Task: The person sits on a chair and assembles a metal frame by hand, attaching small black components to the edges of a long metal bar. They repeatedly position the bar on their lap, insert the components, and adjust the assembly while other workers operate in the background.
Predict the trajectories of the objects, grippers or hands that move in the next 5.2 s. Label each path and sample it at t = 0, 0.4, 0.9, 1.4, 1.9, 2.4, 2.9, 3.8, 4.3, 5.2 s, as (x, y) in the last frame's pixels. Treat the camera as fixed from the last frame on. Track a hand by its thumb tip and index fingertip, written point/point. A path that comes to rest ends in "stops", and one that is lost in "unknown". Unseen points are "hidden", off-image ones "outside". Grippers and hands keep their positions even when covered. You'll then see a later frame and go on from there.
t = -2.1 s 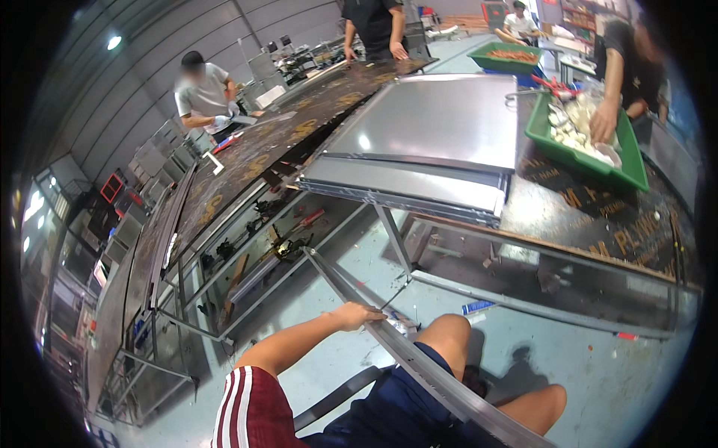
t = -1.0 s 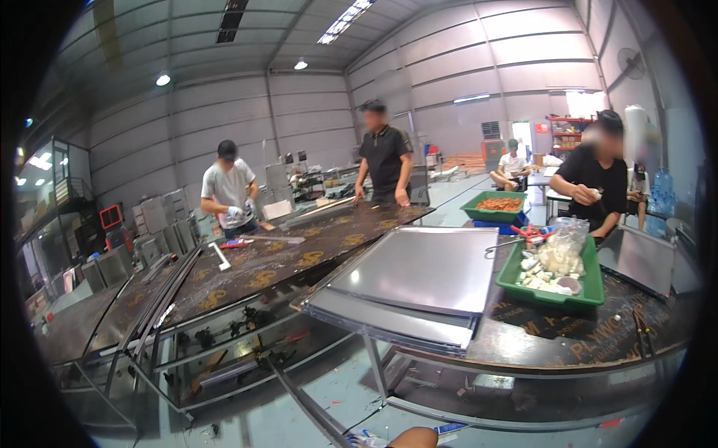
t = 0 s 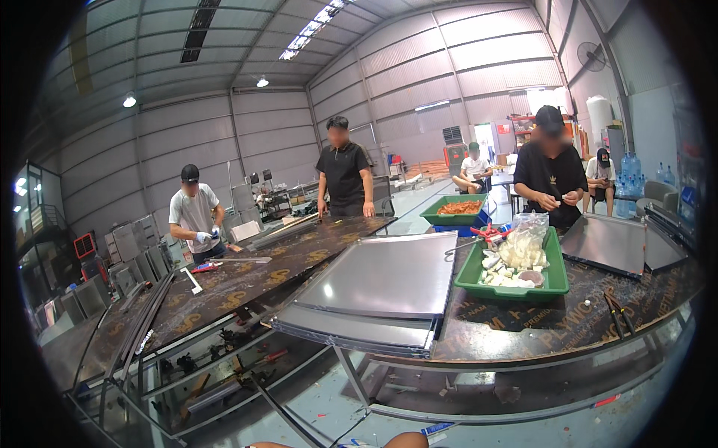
long silver metal bar: (294, 421) (293, 421) (292, 422) (300, 426) (323, 440) (293, 414) (284, 411) stops

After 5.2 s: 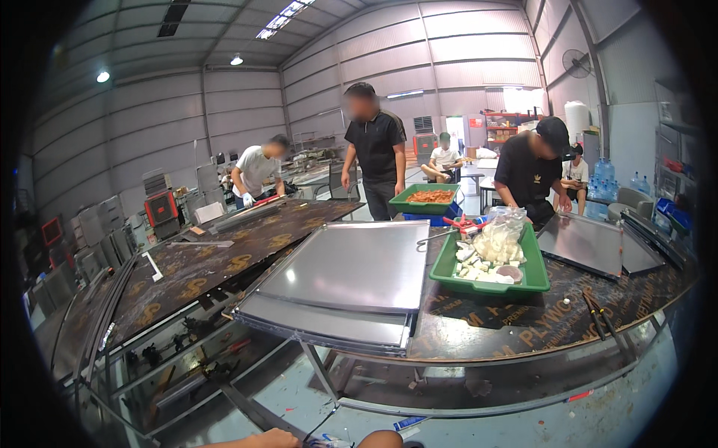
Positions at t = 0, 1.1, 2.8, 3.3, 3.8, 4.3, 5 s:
long silver metal bar: (256, 414) outside outside outside outside outside (301, 423)
left hand: outside (171, 339)/(174, 342) outside outside outside outside outside

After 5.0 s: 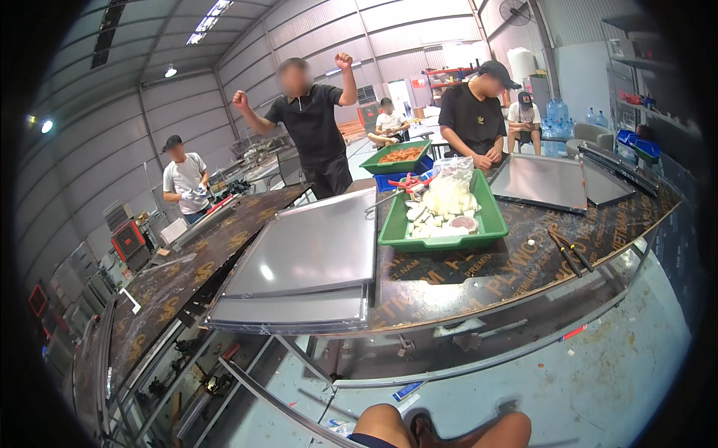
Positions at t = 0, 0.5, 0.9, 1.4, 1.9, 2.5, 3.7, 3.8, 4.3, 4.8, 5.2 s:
long silver metal bar: (294, 416) (292, 413) outside outside (270, 396) (259, 396) (325, 447) (321, 445) (316, 446) outside outside
left hand: outside outside (410, 419)/(408, 421) (336, 417)/(327, 405) (330, 421)/(319, 424) (344, 439)/(341, 430) (196, 350)/(198, 355) (190, 347)/(192, 353) (104, 293)/(108, 298) (262, 422)/(261, 413) outside

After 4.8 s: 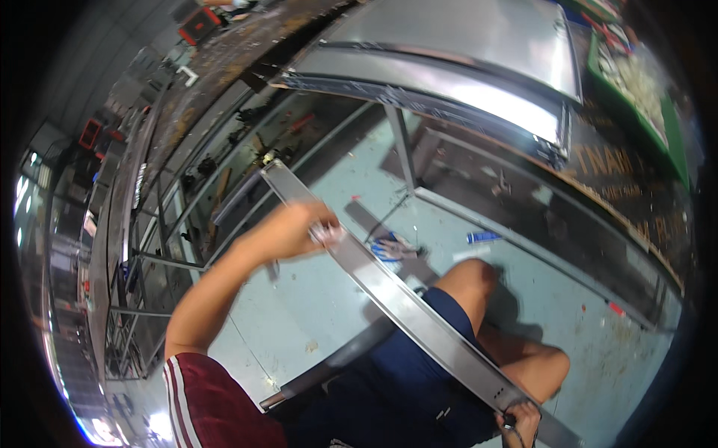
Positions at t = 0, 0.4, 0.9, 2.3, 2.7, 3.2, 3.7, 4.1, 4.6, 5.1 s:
long silver metal bar: (409, 314) (414, 329) (410, 329) (362, 255) (363, 258) (372, 267) (377, 270) (424, 327) stops
wad of black plastic film strips: (509, 421) (511, 420) (511, 418) hidden hidden hidden hidden (555, 359) (530, 359) (541, 379)
left hand: (331, 244)/(333, 228) (358, 296)/(360, 290) (361, 289)/(359, 288) (137, 91)/(139, 93) (161, 92)/(156, 97) (262, 173)/(255, 182) (246, 155)/(248, 162) (405, 206)/(409, 228) (537, 354)/(549, 348) (507, 382)/(519, 359)
right hand: (502, 414)/(509, 416) (495, 416)/(508, 414) (496, 415)/(509, 413) (503, 405)/(513, 403) (505, 403)/(516, 401) (505, 405)/(513, 404) (504, 405)/(512, 403) (549, 375)/(565, 339) (510, 355)/(527, 327) (558, 364)/(547, 352)

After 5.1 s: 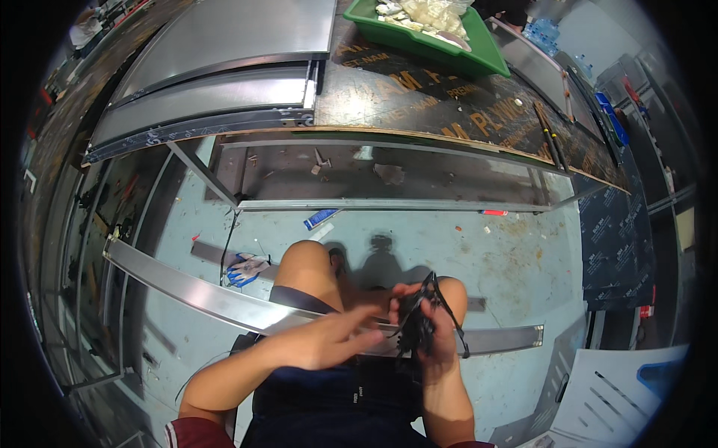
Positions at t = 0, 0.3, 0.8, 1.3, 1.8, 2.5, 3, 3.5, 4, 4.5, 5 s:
wad of black plastic film strips: (417, 319) (455, 304) (406, 351) (378, 383) (394, 341) (416, 300) (385, 302) (415, 307) (353, 268) (324, 256) (335, 295)
left hand: (377, 339)/(381, 312) (407, 355)/(400, 310) (406, 319)/(401, 313) (390, 358)/(380, 368) (380, 307)/(386, 329) (374, 290)/(367, 292) (371, 296)/(373, 282) (407, 329)/(405, 318) (355, 299)/(337, 247) (302, 234)/(325, 246) (351, 308)/(347, 295)
right hand: (425, 298)/(407, 291) (477, 282)/(460, 272) (413, 321)/(405, 304) (350, 374)/(337, 363) (364, 353)/(381, 336) (447, 255)/(424, 254) (398, 287)/(371, 275) (454, 263)/(440, 274) (383, 284)/(360, 252) (354, 341)/(346, 349) (387, 276)/(379, 290)

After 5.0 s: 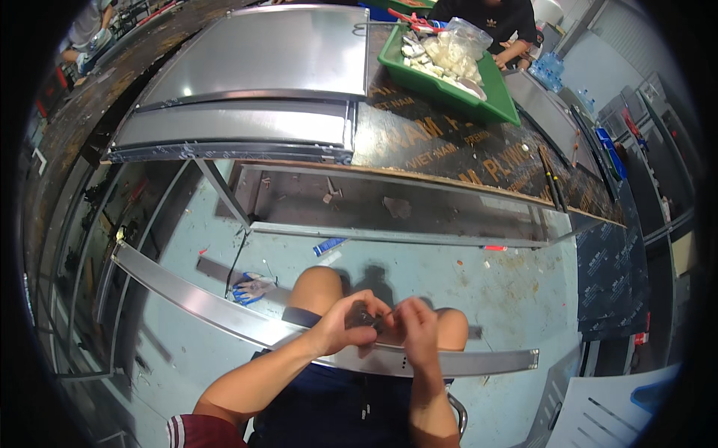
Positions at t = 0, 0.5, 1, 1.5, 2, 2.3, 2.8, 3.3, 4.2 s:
long silver metal bar: (323, 351) (323, 351) (323, 351) (369, 360) (283, 330) (238, 317) (205, 332) (235, 284) (237, 282)
wad of black plastic film strips: (360, 318) (359, 320) (339, 327) hidden hidden hidden hidden (248, 343) (263, 344)
left hand: (376, 330)/(370, 319) (381, 326)/(379, 312) (361, 312)/(345, 342) (373, 345)/(364, 326) (254, 303)/(257, 295) (156, 275)/(152, 270) (128, 285)/(121, 278) (236, 291)/(240, 300) (248, 295)/(253, 308)
right hand: (403, 304)/(395, 316) (369, 342)/(368, 338) (525, 358)/(524, 361) (530, 357)/(523, 350) (527, 347)/(519, 346) (446, 364)/(437, 343) (343, 410)/(331, 377) (344, 318)/(341, 295) (347, 334)/(349, 332)

